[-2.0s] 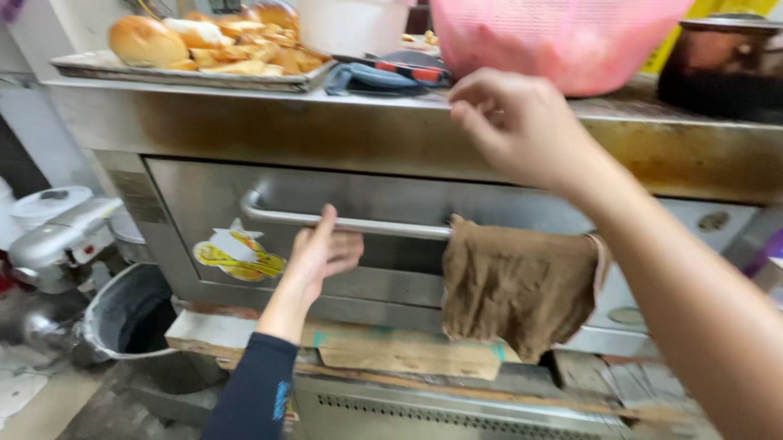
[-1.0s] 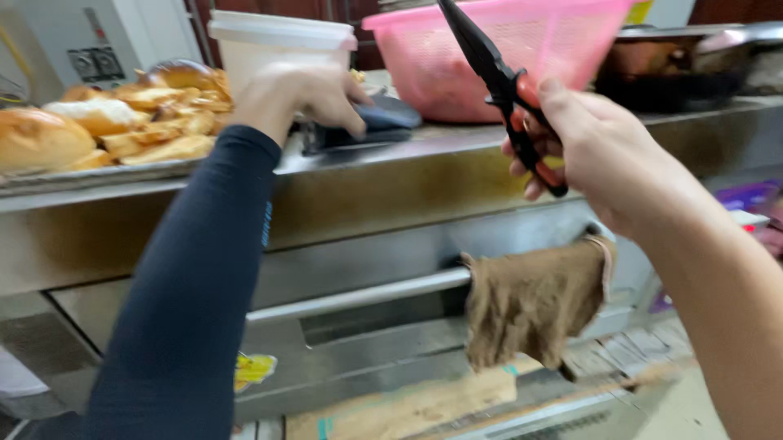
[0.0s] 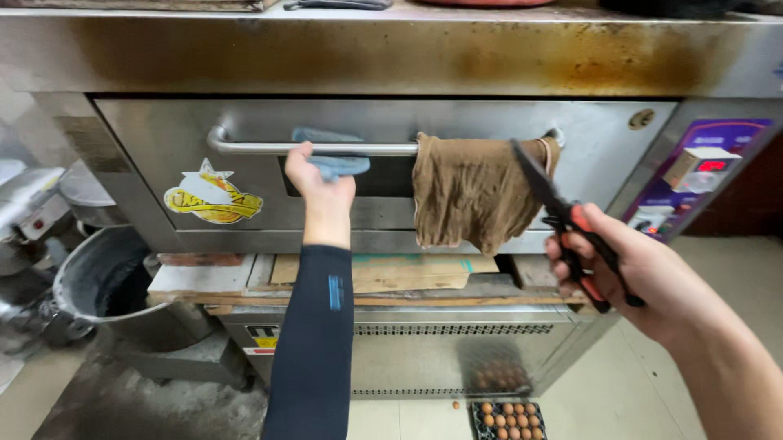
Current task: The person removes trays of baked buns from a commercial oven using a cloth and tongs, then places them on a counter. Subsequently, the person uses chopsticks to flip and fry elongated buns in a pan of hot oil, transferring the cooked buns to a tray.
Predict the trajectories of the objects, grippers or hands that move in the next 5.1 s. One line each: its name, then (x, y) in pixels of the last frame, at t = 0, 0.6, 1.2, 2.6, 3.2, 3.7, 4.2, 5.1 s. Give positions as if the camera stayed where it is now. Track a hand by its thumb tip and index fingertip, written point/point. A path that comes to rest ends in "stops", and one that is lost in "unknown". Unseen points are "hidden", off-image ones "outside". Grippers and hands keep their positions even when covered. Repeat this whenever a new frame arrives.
black and red pliers: (566, 220) (525, 258) (459, 272) (327, 183) (326, 252) (331, 424) (462, 236) (424, 262)
blue pot holder: (330, 154) (332, 240) (347, 322) (133, 256) (154, 333) (284, 398) (333, 365) outside
steel oven door: (373, 174) (391, 205) (383, 254) (422, 288) stops
baking tray of ten oblong rolls: hidden (298, 139) (298, 139) (279, 129) (240, 168) (215, 294) (270, 269) (228, 316)
left hand: (306, 142)/(314, 131) (307, 235)/(318, 217) (322, 310)/(332, 301) (92, 260)/(117, 248) (114, 348)/(129, 328) (247, 408)/(260, 378) (337, 382)/(321, 368) outside
right hand: (587, 207)/(581, 251) (555, 245)/(558, 296) (475, 247)/(488, 289) (325, 175)/(333, 185) (320, 239)/(338, 258) (319, 395)/(353, 435) (443, 220)/(464, 247) (410, 254)/(440, 269)

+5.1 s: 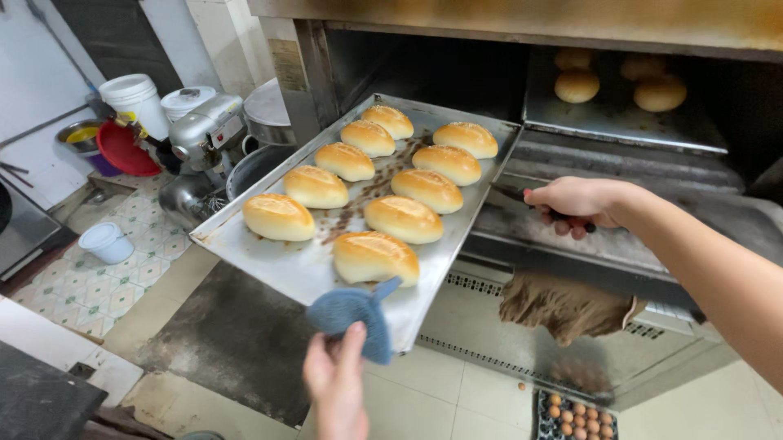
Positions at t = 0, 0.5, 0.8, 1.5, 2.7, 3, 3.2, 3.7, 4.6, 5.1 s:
black and red pliers: (538, 203) (589, 331) (661, 412) (485, 311) (769, 306) (737, 390) (622, 423) (389, 305) (447, 134) (449, 130)
blue pot holder: (350, 320) (260, 346) (305, 290) (332, 281) (486, 303) (400, 304) (323, 272) (174, 248) (321, 126) (343, 116)
baking tray of ten oblong rolls: (373, 196) (380, 245) (464, 256) (475, 200) (495, 204) (490, 225) (456, 225) (376, 168) (439, 82) (440, 81)
left hand: (357, 329)/(350, 321) (254, 352)/(267, 340) (292, 294)/(306, 292) (315, 287)/(331, 278) (479, 310)/(486, 302) (393, 306)/(403, 297) (314, 279)/(323, 275) (166, 266)/(170, 253) (314, 136)/(317, 129) (332, 126)/(338, 117)
right hand: (524, 196)/(551, 216) (575, 313)/(609, 365) (649, 383)/outside (477, 289)/(486, 326) (743, 293)/outside (732, 370)/(773, 439) (614, 396)/outside (399, 284)/(405, 315) (446, 122)/(452, 130) (451, 118)/(454, 130)

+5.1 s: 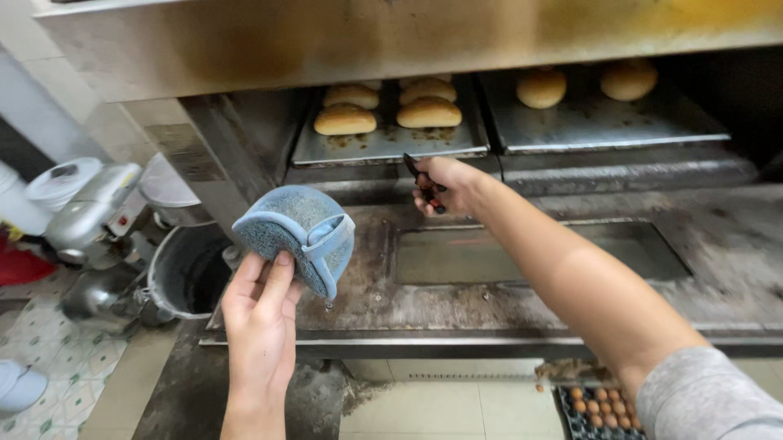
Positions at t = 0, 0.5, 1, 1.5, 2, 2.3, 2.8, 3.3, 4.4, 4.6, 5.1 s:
black and red pliers: (422, 182) (636, 180) (655, 168) (768, 243) outside outside outside outside outside outside outside
blue pot holder: (295, 236) (407, 199) (517, 232) (558, 326) outside outside outside outside outside (732, 439) (750, 418)
baking tray of four round buns: (597, 106) (597, 106) (612, 104) (700, 141) outside outside (772, 328) (738, 369) outside (709, 320) (726, 317)
left hand: (282, 257)/(287, 239) (392, 216)/(399, 198) (509, 246)/(506, 225) (544, 344)/(544, 317) outside outside outside outside outside outside/(704, 421) (765, 434)/(742, 416)
right hand: (419, 165)/(430, 182) (627, 162)/(642, 185) (641, 156)/(662, 170) (755, 224)/outside outside outside outside outside outside outside outside

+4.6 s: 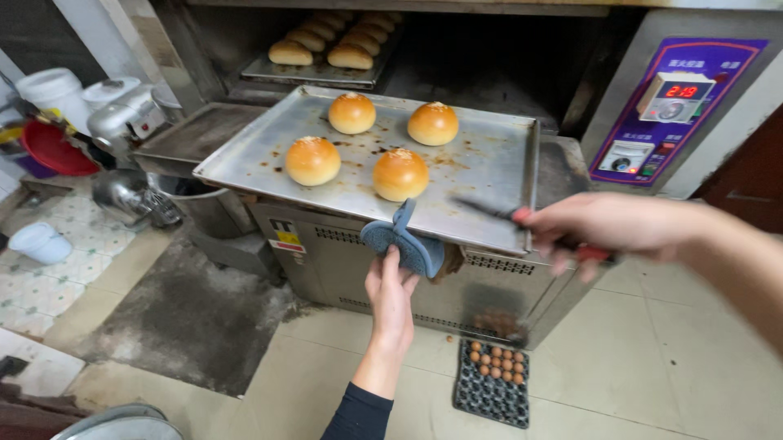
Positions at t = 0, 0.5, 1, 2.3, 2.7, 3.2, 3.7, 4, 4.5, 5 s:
black and red pliers: (529, 226) (590, 182) (669, 245) (450, 341) (473, 189) (481, 116) (471, 108) (398, 101) (382, 98) (421, 31)
blue pot holder: (403, 247) (404, 235) (425, 271) (227, 228) (267, 185) (302, 134) (227, 158) (251, 225) (339, 234) (333, 125)
steel oven door: (361, 159) (361, 159) (361, 159) (361, 159) (361, 159) (361, 159) (361, 159) (361, 159) (371, 161) (368, 98)
baking tray of four round buns: (382, 156) (395, 156) (432, 191) (371, 189) (423, 104) (449, 56) (447, 49) (416, 36) stops
left hand: (392, 251)/(398, 241) (412, 239)/(416, 238) (430, 279)/(434, 277) (191, 238)/(205, 231) (229, 186)/(244, 174) (282, 118)/(292, 111) (213, 153)/(220, 140) (248, 226)/(246, 212) (314, 217)/(323, 205) (295, 115)/(303, 97)
right hand: (527, 215)/(544, 250) (578, 172)/(602, 194) (652, 232)/(688, 270) (455, 312)/(464, 353) (475, 174)/(480, 189) (482, 105)/(486, 111) (471, 93)/(474, 104) (402, 100)/(408, 128) (386, 109)/(389, 139) (420, 56)/(424, 83)

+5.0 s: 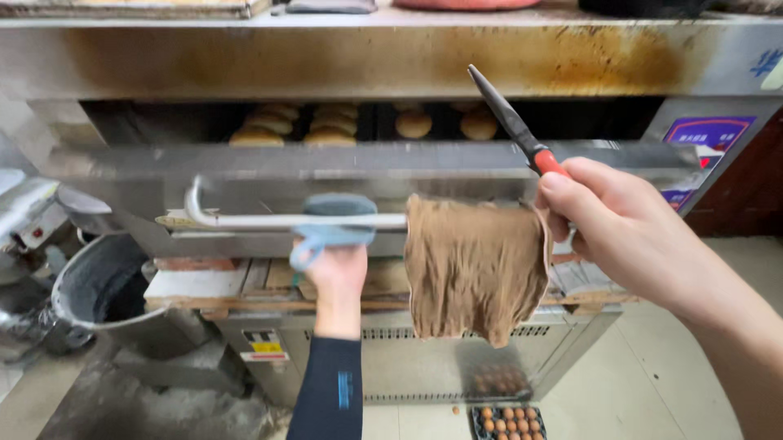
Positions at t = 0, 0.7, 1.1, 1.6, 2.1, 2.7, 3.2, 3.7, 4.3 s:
black and red pliers: (538, 154) (468, 90) (479, 57) outside outside hidden hidden hidden hidden
blue pot holder: (335, 224) (327, 159) (296, 94) (339, 15) (339, 15) hidden hidden hidden hidden
left hand: (309, 231)/(317, 208) (314, 160)/(325, 154) (303, 72)/(274, 47) outside outside outside unknown
right hand: (550, 185)/(542, 210) (476, 109)/(477, 135) (485, 76)/(491, 100) outside/(435, 3) outside outside unknown

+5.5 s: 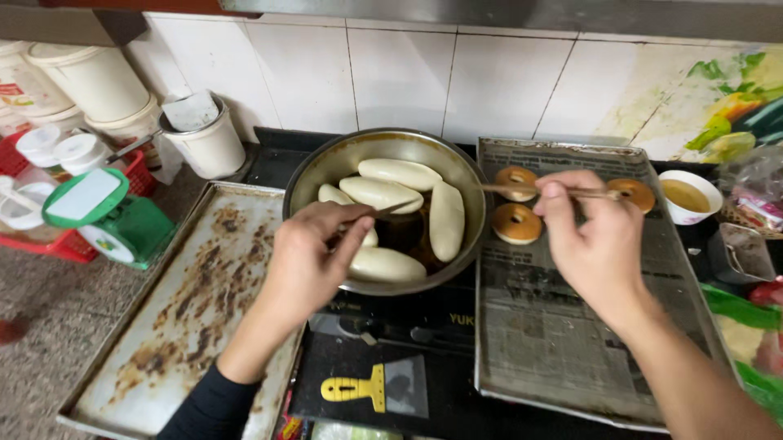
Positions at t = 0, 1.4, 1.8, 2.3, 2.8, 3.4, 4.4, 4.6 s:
wooden chopstick: (373, 214) (282, 229) (283, 226) (291, 227) (284, 228) (291, 225) (304, 199) (299, 201)
wooden chopstick: (544, 191) (385, 190) (389, 188) (390, 184) (404, 180) (396, 184) (403, 180) (405, 184)
elongated dough bun, browned on one side: (380, 194) (349, 216) (353, 217) (352, 224) (352, 224) (352, 222) (354, 210) (352, 210)
left hand: (371, 223)/(369, 210) (275, 227)/(275, 226) (276, 227)/(274, 227) (279, 229)/(278, 230) (278, 224)/(273, 229) (288, 220)/(286, 219) (295, 192)/(291, 192) (288, 195)/(285, 195)
right hand: (549, 187)/(545, 184) (383, 184)/(385, 184) (386, 179)/(387, 180) (391, 173)/(390, 174) (404, 169)/(404, 169) (397, 174)/(394, 174) (404, 171)/(402, 172) (408, 174)/(407, 175)

